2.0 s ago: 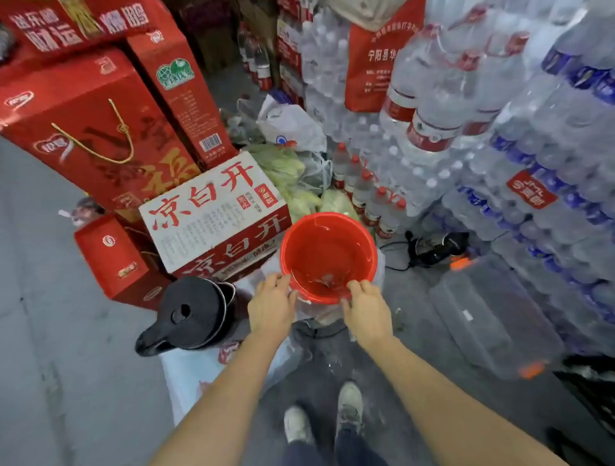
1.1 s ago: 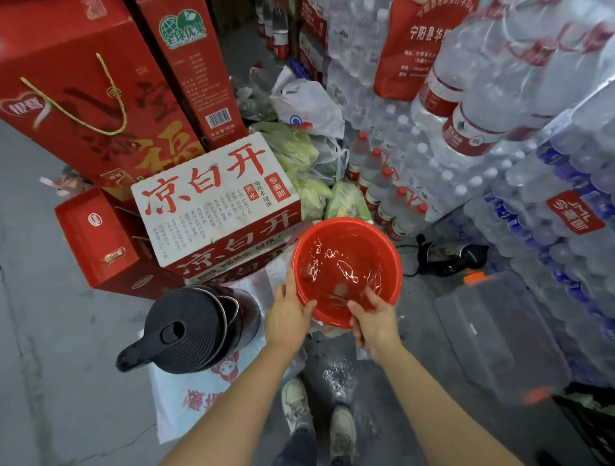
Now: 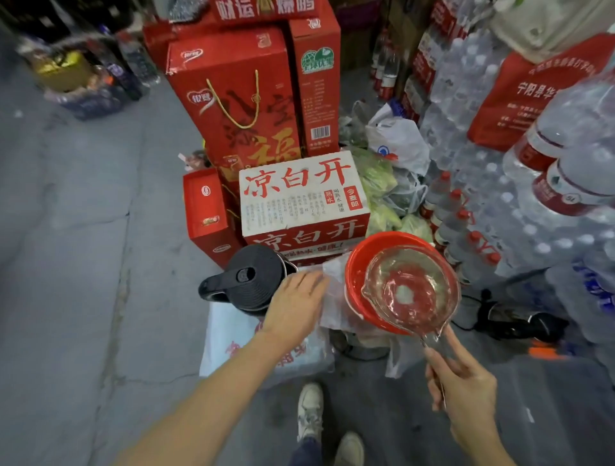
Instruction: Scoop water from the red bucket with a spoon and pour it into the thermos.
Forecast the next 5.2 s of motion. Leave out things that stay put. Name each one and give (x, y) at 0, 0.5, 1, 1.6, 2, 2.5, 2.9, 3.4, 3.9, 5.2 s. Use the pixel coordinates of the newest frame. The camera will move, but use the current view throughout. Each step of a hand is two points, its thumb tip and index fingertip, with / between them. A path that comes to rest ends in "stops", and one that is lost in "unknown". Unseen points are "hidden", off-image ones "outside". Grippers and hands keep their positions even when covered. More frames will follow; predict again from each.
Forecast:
black and dark red kettle-style thermos with hinged lid: (259, 281) (267, 286) (245, 287) (241, 291) (241, 291) (241, 290) (241, 290) (246, 290) (260, 286) (249, 290)
clear plastic water scoop: (410, 291) (372, 288) (295, 280) (277, 267) (280, 262) (274, 257) (259, 254) (340, 261) (399, 282) (301, 264)
left hand: (315, 307)/(323, 280) (262, 300)/(269, 270) (187, 284)/(161, 250) (196, 283)/(170, 244) (195, 284)/(171, 243) (195, 285)/(171, 244) (194, 285)/(170, 244) (191, 285)/(167, 244) (191, 285)/(172, 248) (197, 288)/(172, 244)
right hand: (426, 350)/(444, 321) (393, 352)/(414, 317) (314, 347)/(336, 308) (291, 327)/(306, 291) (295, 318)/(313, 282) (288, 326)/(297, 285) (310, 327)/(283, 280) (347, 320)/(382, 282) (416, 314)/(409, 271) (322, 329)/(350, 284)

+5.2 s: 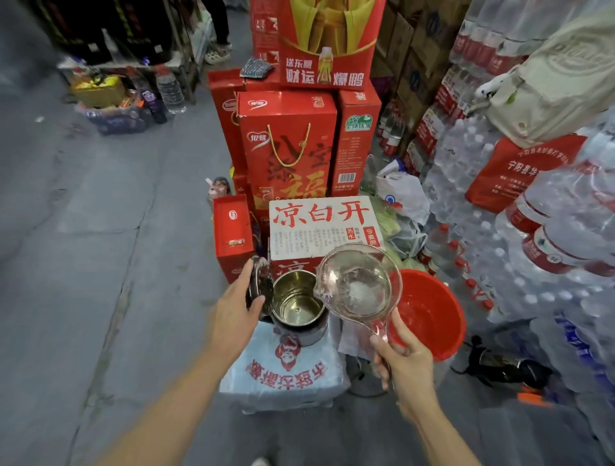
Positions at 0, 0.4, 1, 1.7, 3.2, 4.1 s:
clear plastic water scoop: (358, 284) (348, 275) (325, 275) (364, 277) (398, 298) (333, 271)
right hand: (374, 341)/(397, 306) (358, 324)/(379, 289) (340, 330)/(337, 294) (370, 326)/(390, 300) (419, 351)/(434, 323) (337, 332)/(342, 292)

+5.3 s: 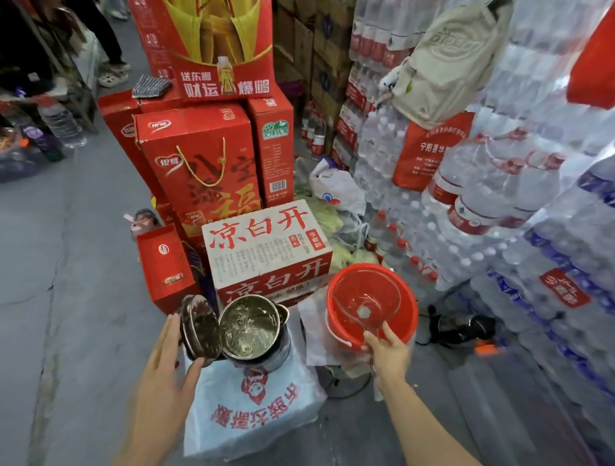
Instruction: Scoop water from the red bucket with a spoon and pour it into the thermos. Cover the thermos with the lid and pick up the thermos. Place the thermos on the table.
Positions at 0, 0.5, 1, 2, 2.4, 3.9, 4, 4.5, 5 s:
black and dark red kettle-style thermos with hinged lid: (253, 332) (251, 331) (248, 326) (244, 330) (269, 313) hidden hidden hidden hidden
clear plastic water scoop: (368, 301) (371, 315) (371, 315) (371, 315) hidden hidden hidden hidden hidden
left hand: (203, 360)/(176, 316) (226, 356)/(199, 317) (250, 366)/(248, 333) (213, 340)/(207, 339) (228, 321)/(222, 311) unknown
right hand: (364, 336)/(383, 324) (301, 328)/(310, 310) (268, 318)/(293, 304) (271, 328)/(267, 308) (313, 314)/(305, 290) unknown

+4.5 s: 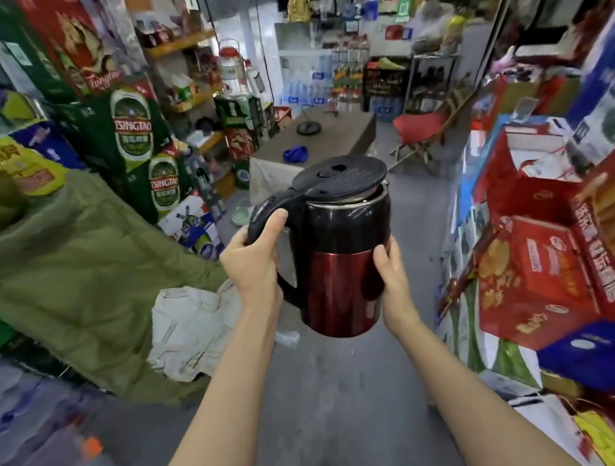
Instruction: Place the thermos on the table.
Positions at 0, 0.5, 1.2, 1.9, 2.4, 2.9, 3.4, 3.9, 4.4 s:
black and dark red kettle-style thermos with hinged lid: (339, 247) (376, 148) (366, 85) (345, 69) (321, 74) (308, 89) (308, 93) stops
left hand: (281, 210)/(271, 242) (339, 114)/(335, 126) (340, 66)/(339, 75) (326, 58)/(325, 66) (306, 67)/(305, 74) (296, 86)/(297, 91) (300, 93)/(298, 96) (300, 93)/(299, 101) (300, 93)/(294, 104)
right hand: (372, 243)/(373, 222) (398, 146)/(397, 134) (378, 79)/(381, 79) (352, 66)/(348, 63) (327, 73)/(321, 71) (314, 88)/(306, 88) (315, 94)/(309, 93) (308, 82)/(304, 83) (311, 78)/(308, 85)

